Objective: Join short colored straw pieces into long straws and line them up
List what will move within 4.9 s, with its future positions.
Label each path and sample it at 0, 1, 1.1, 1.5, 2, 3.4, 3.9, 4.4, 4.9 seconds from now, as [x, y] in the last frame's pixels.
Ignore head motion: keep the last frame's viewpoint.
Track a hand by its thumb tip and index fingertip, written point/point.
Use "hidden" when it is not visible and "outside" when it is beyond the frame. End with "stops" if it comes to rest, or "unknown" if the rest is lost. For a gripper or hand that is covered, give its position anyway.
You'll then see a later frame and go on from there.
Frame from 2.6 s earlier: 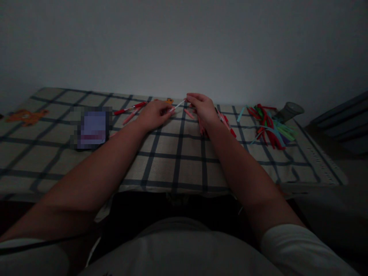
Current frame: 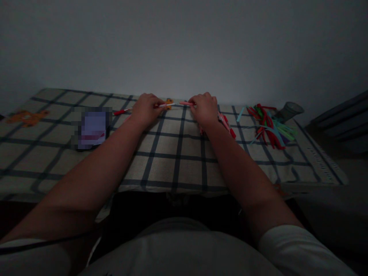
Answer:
pink pen barrel tube: [186, 103] [184, 106] [182, 106] [179, 108] stops
left hand: [165, 106]/[165, 107] [166, 109]/[166, 108] [166, 109]/[166, 109] [169, 111]/[169, 110] [169, 113]/[171, 111] [168, 110]/[167, 109] stops
right hand: [190, 103]/[188, 104] [186, 106]/[184, 106] [186, 106]/[184, 106] [182, 108]/[180, 108] [181, 108]/[180, 109] [178, 109]/[181, 109] [180, 109]/[183, 111] stops

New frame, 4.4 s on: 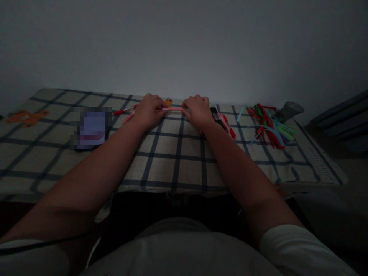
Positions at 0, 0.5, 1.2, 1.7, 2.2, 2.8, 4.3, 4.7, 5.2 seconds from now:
pink pen body with white refill: [166, 109] [166, 109] [167, 108] [167, 109] [175, 122] [173, 124] [181, 117] [180, 117] [179, 121]
pink pen barrel tube: [178, 110] [178, 109] [179, 106] [178, 108] [180, 103] [179, 104] [185, 98] [185, 96] [181, 101]
left hand: [167, 110]/[166, 109] [167, 110]/[167, 109] [168, 109]/[169, 107] [168, 110]/[168, 108] [180, 114]/[178, 121] [178, 118]/[176, 121] [180, 130]/[180, 124] [179, 131]/[177, 128] [177, 134]/[174, 131]
right hand: [179, 109]/[182, 108] [180, 107]/[181, 110] [180, 104]/[181, 105] [178, 105]/[180, 109] [176, 92]/[173, 96] [174, 92]/[173, 99] [176, 95]/[179, 104] [176, 95]/[178, 103] [175, 99]/[175, 107]

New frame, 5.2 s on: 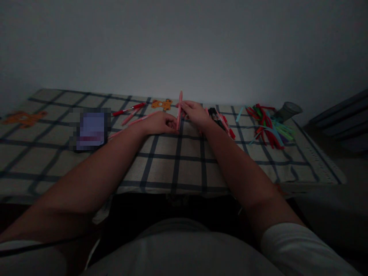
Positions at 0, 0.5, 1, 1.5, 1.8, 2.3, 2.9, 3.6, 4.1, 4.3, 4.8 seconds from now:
pink pen body with white refill: [178, 122] [178, 122] [178, 121] [180, 118] [185, 115] [202, 122] [201, 125] hidden hidden hidden hidden
pink pen barrel tube: [181, 101] [180, 101] [182, 100] [184, 97] [188, 95] [200, 106] [200, 112] hidden hidden hidden hidden
pink pen body with white refill: [133, 123] [133, 123] [133, 123] [133, 123] [133, 123] [133, 123] [133, 123] [133, 123] [133, 123] [133, 123] [143, 120]
left hand: [177, 134]/[173, 132] [175, 134]/[173, 133] [176, 133]/[173, 133] [177, 133]/[175, 132] [178, 131]/[177, 129] [175, 126]/[176, 127] [175, 125]/[175, 126] [156, 104]/[155, 103] [149, 108]/[145, 107] [152, 110]/[147, 111] [159, 114]/[153, 116]
right hand: [174, 99]/[174, 108] [172, 100]/[174, 110] [173, 97]/[176, 108] [174, 95]/[176, 104] [179, 92]/[181, 99] [200, 104]/[200, 107] [202, 110]/[201, 109] [192, 106]/[190, 107] [181, 109]/[178, 110] [180, 111]/[178, 112] [179, 112]/[177, 113]

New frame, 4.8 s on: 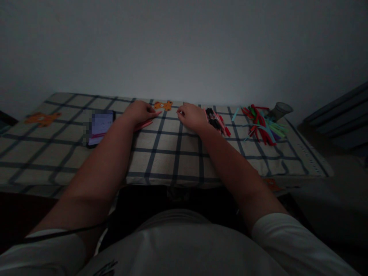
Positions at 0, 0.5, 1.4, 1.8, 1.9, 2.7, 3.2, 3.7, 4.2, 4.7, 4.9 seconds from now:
pink pen body with white refill: [149, 117] [162, 111] [161, 113] [162, 113] [162, 112] [165, 112] stops
pink pen barrel tube: [158, 113] [173, 107] [176, 109] stops
left hand: [160, 114]/[155, 116] [171, 110]/[169, 108] [175, 113]/[172, 110] [176, 113]/[173, 112] [176, 113]/[173, 112] [177, 114]/[173, 115] [178, 115]/[174, 116] [180, 112]/[175, 120] [176, 114]/[174, 116] [175, 114]/[171, 119] [175, 114]/[171, 119]
right hand: [179, 112]/[177, 114] [173, 100]/[177, 113] [173, 97]/[182, 112] [173, 98]/[182, 113] [173, 98]/[182, 113] [173, 96]/[182, 112] [170, 96]/[182, 112] [174, 102]/[181, 111] [176, 98]/[185, 109] [180, 105]/[182, 109] [179, 105]/[180, 107]

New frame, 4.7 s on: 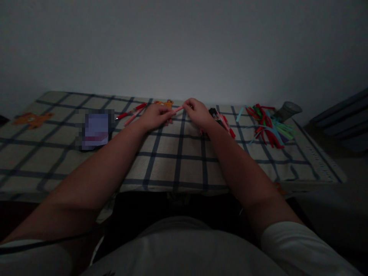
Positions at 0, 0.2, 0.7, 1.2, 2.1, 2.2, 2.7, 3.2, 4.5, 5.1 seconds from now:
pink pen barrel tube: [179, 109] [179, 110] [178, 111] [179, 109] [179, 110] [179, 110] [180, 108] [183, 104] [191, 97] [187, 111]
left hand: [176, 114]/[172, 120] [176, 115]/[172, 120] [175, 117]/[172, 117] [175, 114]/[170, 120] [175, 115]/[170, 119] [175, 114]/[169, 120] [174, 115]/[171, 119] [175, 117]/[173, 112] [173, 116]/[173, 113] [170, 113]/[169, 109]
right hand: [181, 105]/[184, 109] [180, 105]/[181, 107] [176, 101]/[186, 112] [182, 106]/[183, 108] [178, 103]/[185, 111] [179, 105]/[184, 110] [183, 106]/[182, 106] [182, 93]/[188, 101] [193, 81]/[194, 94] [184, 107]/[188, 109]

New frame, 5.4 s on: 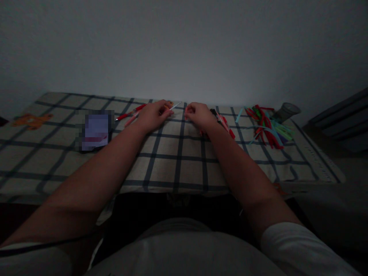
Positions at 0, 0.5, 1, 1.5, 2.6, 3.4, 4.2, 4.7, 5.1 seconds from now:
right hand: [186, 115]/[184, 114] [187, 113]/[185, 110] [186, 115]/[189, 114] [185, 116]/[188, 117] [186, 115]/[187, 116] [188, 116]/[187, 114] [182, 109]/[179, 107] [178, 105]/[179, 106] [184, 102]/[183, 105]

